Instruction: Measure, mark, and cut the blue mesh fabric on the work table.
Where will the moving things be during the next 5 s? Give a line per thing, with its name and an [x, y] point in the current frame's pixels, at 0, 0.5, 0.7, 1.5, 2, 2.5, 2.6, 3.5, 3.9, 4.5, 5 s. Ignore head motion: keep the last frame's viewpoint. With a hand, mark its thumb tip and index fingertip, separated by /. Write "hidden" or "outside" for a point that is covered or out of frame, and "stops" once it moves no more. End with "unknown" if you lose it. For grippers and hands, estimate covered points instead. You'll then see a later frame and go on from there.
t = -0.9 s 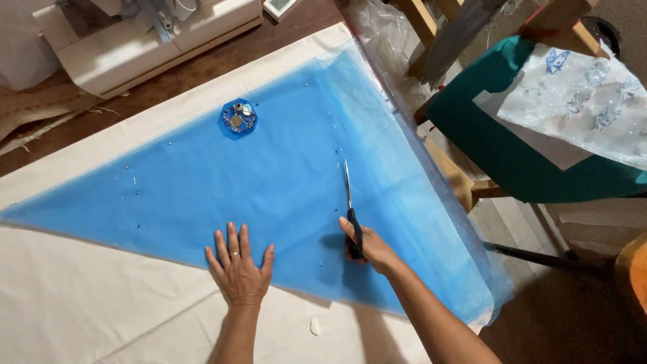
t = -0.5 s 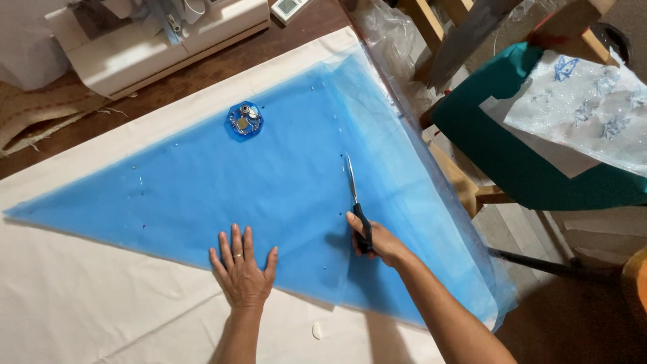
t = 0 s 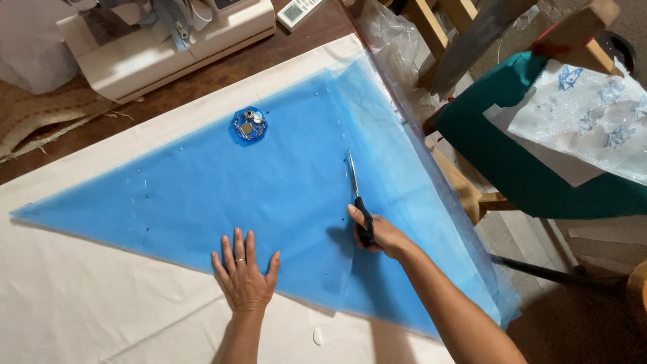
black-handled scissors: [359, 200] [358, 191] [358, 190] [355, 168] [353, 156] [348, 148] [347, 146] [342, 126] [338, 116] [335, 109] [335, 104]
right hand: [347, 207]/[360, 241] [346, 197]/[362, 232] [347, 197]/[361, 229] [344, 175]/[360, 204] [340, 161]/[357, 192] [334, 152]/[354, 182] [333, 150]/[354, 181] [327, 131]/[348, 157] [323, 121]/[346, 147] [320, 112]/[344, 137] [319, 109]/[342, 131]

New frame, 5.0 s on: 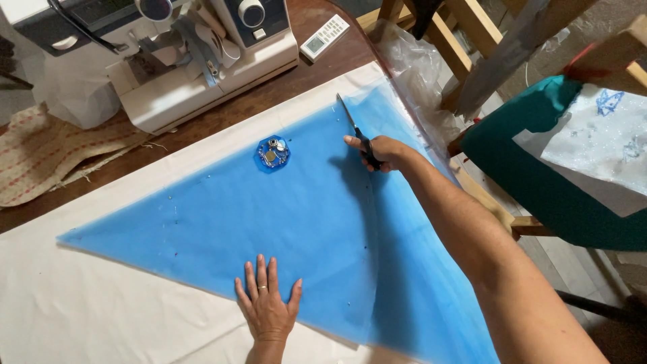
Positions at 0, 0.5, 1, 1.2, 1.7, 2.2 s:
black-handled scissors: [359, 132] [383, 115] [417, 118] [446, 161] [430, 357] [504, 356]
blue mesh fabric offcut: [427, 251] [427, 251] [432, 250] [439, 262] [451, 302] [458, 304]
left hand: [299, 281]/[272, 258] [300, 281]/[272, 258] [300, 279]/[274, 257] [301, 278]/[274, 256] [299, 279]/[274, 257] [367, 217]/[366, 185]
right hand: [343, 137]/[366, 158] [366, 127]/[378, 140] [407, 142]/[418, 132] [425, 184]/[435, 179] [434, 360]/outside outside/[481, 363]

